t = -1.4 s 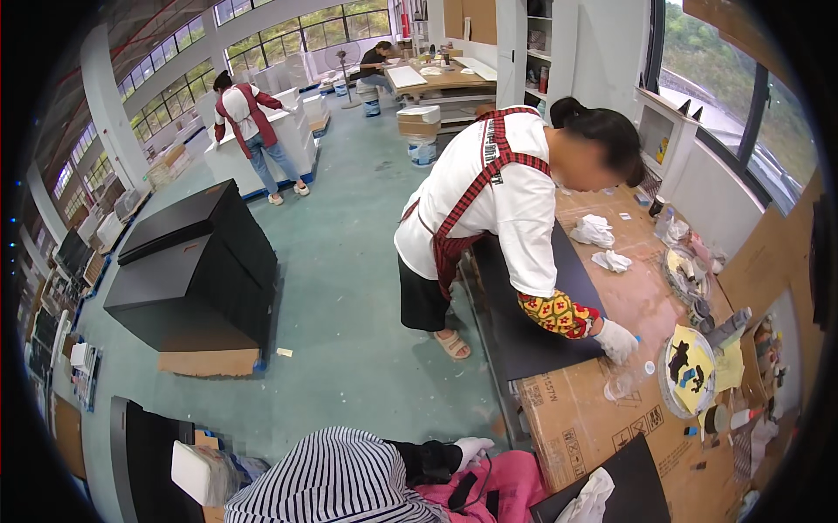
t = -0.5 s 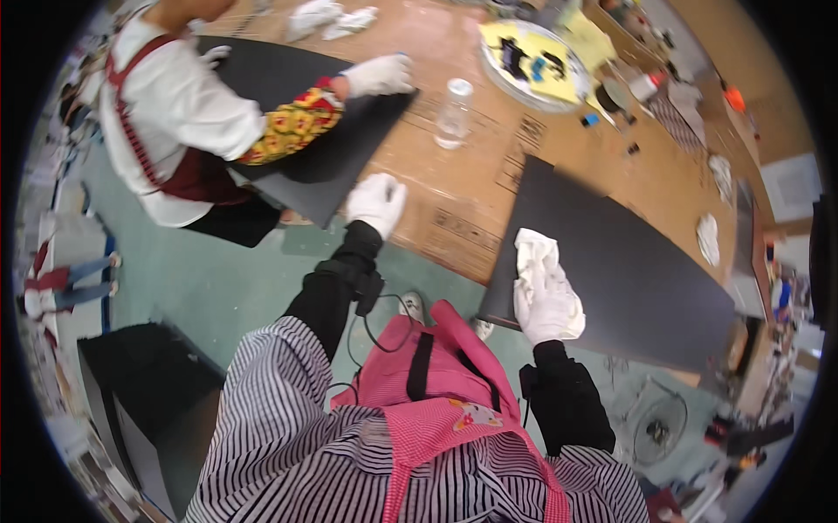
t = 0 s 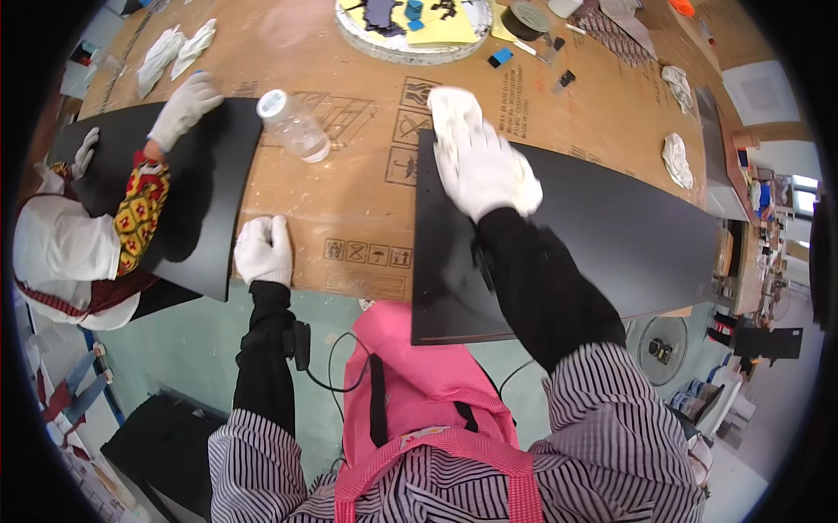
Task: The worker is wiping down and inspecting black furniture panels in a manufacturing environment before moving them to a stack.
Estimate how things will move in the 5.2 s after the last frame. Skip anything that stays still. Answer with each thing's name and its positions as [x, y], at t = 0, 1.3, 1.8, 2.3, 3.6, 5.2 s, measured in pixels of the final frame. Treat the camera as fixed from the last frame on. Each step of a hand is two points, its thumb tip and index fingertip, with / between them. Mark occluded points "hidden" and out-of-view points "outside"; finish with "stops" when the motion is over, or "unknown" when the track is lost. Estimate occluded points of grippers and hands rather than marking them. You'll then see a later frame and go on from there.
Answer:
long black panel with slot: [576, 242] [576, 242] [576, 242] [576, 242] [614, 245] [606, 236]
cream wiping rag: [465, 128] [651, 265] [501, 254] [571, 255] [703, 275] [718, 239]
left hand: [279, 218]/[273, 229] [250, 218]/[243, 225] [239, 219]/[231, 224] [234, 221]/[224, 225] [590, 310]/[583, 313] [584, 294]/[579, 303]
right hand: [442, 148]/[457, 125] [625, 269]/[629, 268] [526, 269]/[523, 257] [578, 272]/[576, 267] [695, 272]/[699, 265] [711, 241]/[712, 238]

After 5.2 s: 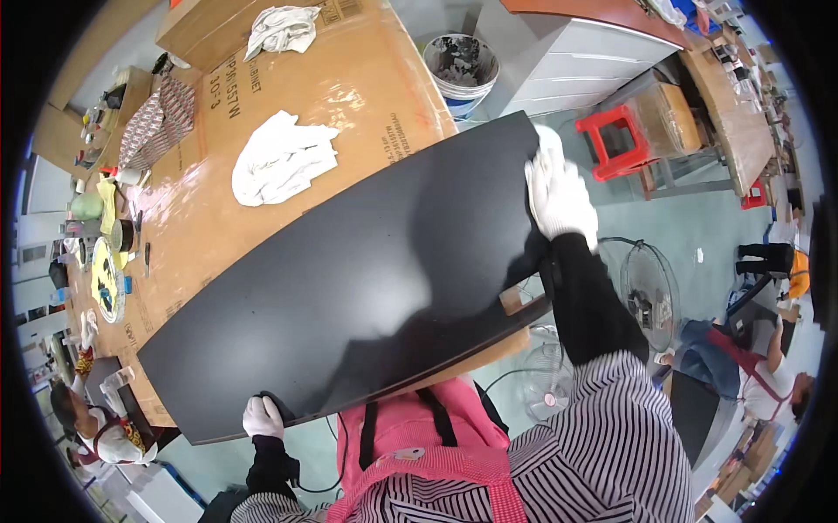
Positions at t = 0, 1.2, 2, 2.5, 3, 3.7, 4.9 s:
long black panel with slot: [367, 275] [303, 314] [333, 341] [376, 322] [365, 323] [443, 379] outside
cream wiping rag: [550, 154] [299, 94] [299, 94] [299, 94] [299, 94] [299, 94] hidden
left hand: [266, 398]/[266, 407] [310, 400]/[325, 394] [359, 417]/[371, 425] [235, 293]/[231, 298] [220, 319]/[224, 317] [319, 431]/[295, 415] outside
right hand: [535, 170]/[553, 154] [353, 189]/[373, 173] [410, 407]/[417, 418] [398, 408]/[384, 408] [393, 397]/[375, 383] [430, 463]/[424, 455] outside

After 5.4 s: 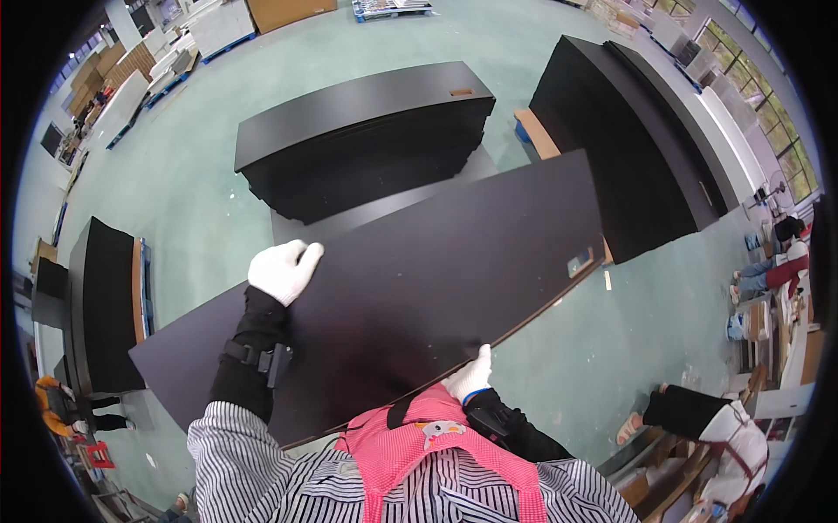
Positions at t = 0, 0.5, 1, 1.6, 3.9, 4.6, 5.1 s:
long black panel with slot: [393, 307] [404, 234] [372, 175] [381, 185] [361, 216] [394, 185] [394, 185]
left hand: [317, 248]/[302, 260] [361, 145]/[342, 163] [331, 132]/[318, 147] [343, 168]/[334, 180] [300, 273]/[313, 271] [355, 261]/[349, 276] [340, 236]/[331, 246]
right hand: [484, 342]/[452, 337] [496, 280]/[464, 276] [429, 227]/[415, 234] [422, 235]/[409, 244] [403, 219]/[406, 235] [410, 263]/[414, 273] [445, 324]/[446, 338]

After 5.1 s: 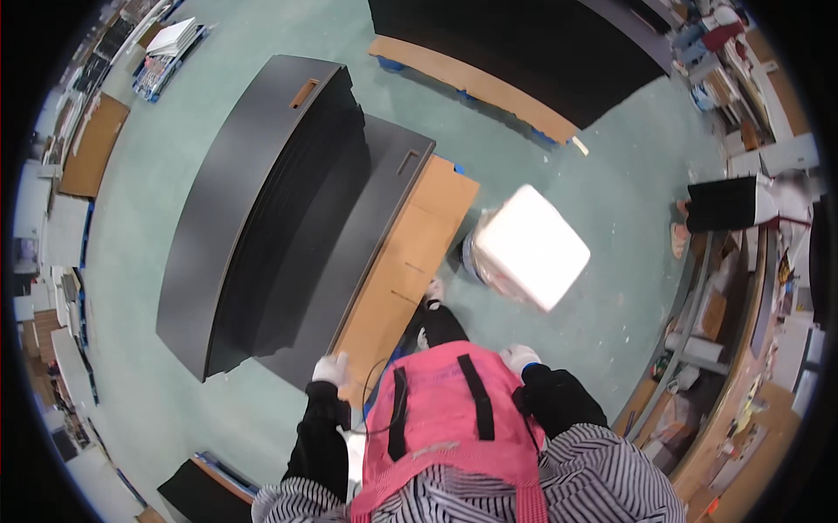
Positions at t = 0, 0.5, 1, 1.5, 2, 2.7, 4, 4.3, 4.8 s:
long black panel with slot: [628, 26] [628, 26] [628, 26] [628, 26] [628, 26] [628, 26] [628, 26] outside outside
left hand: [348, 354]/[349, 365] [406, 363]/[385, 374] [568, 364]/[549, 354] [638, 354]/[627, 342] [681, 365]/[669, 359] [639, 303]/[628, 305] [617, 159]/[604, 167] [591, 135]/[584, 139] outside
right hand: [501, 349]/[508, 353] [535, 383]/[534, 386] [606, 427]/[598, 432] [552, 454]/[546, 450] [624, 446]/[619, 446] [698, 309]/[691, 318] [654, 38]/[654, 35] [644, 36]/[646, 32] [661, 59]/[672, 63]

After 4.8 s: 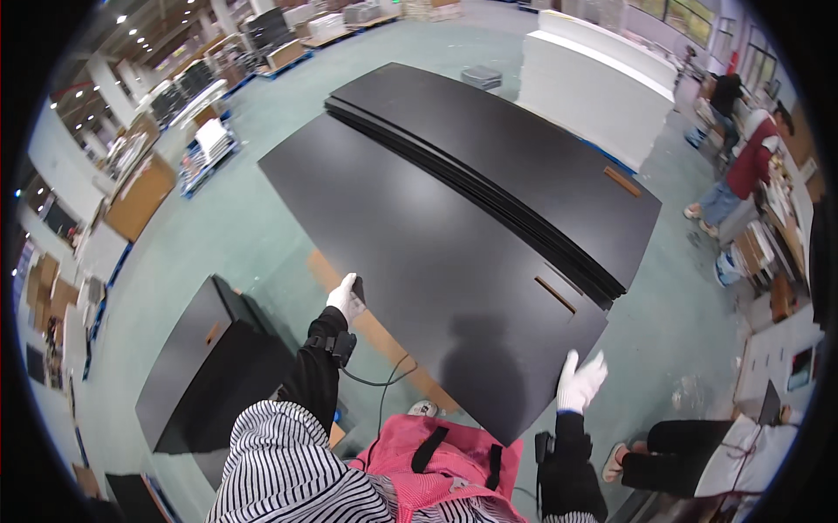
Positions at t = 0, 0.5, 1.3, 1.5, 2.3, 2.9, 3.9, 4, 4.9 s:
long black panel with slot: [426, 248] [444, 266] [443, 344] [461, 343] [493, 502] outside outside outside hidden
left hand: [351, 273]/[357, 282] [367, 279]/[374, 288] [338, 335]/[357, 342] [372, 364]/[362, 356] [443, 390]/[436, 377] [499, 465]/[498, 453] unknown
right hand: [571, 357]/[598, 355] [558, 425]/[556, 431] [592, 369]/[609, 362] [598, 345]/[603, 360] outside unknown

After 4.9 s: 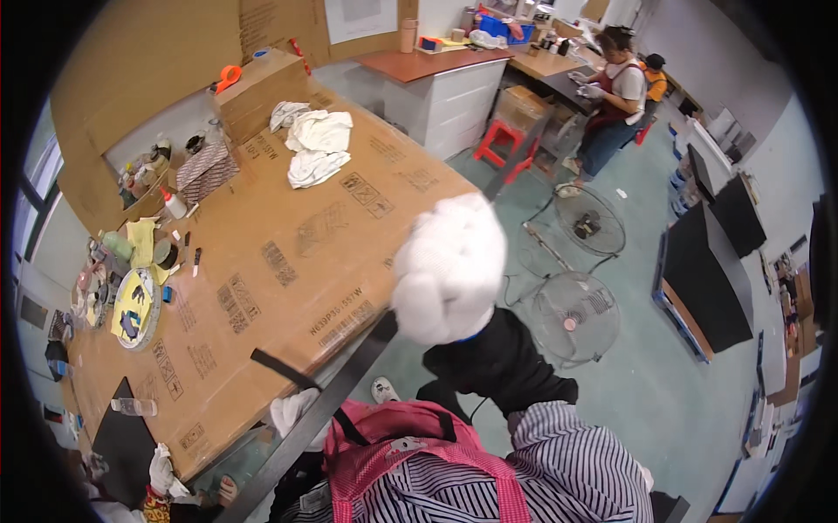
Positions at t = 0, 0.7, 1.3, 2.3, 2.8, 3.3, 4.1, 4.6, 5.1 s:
long black panel with slot: [373, 346] [314, 306] [329, 299] [337, 321] stops
white crumpled rag: [316, 167] [316, 167] [316, 167] [305, 193] [240, 281] [184, 353] [214, 315] [272, 256] [189, 330]
left hand: [317, 393]/[314, 398] [385, 326]/[368, 325] [328, 343]/[354, 336] [185, 397]/[178, 394] [194, 392]/[177, 385] stops
right hand: [396, 273]/[414, 274] [379, 133]/[400, 143] [332, 177]/[347, 176] [317, 152]/[315, 155] [242, 281]/[248, 268] [180, 361]/[167, 353] [219, 303]/[214, 302] [275, 256]/[277, 237] [177, 339]/[171, 330]

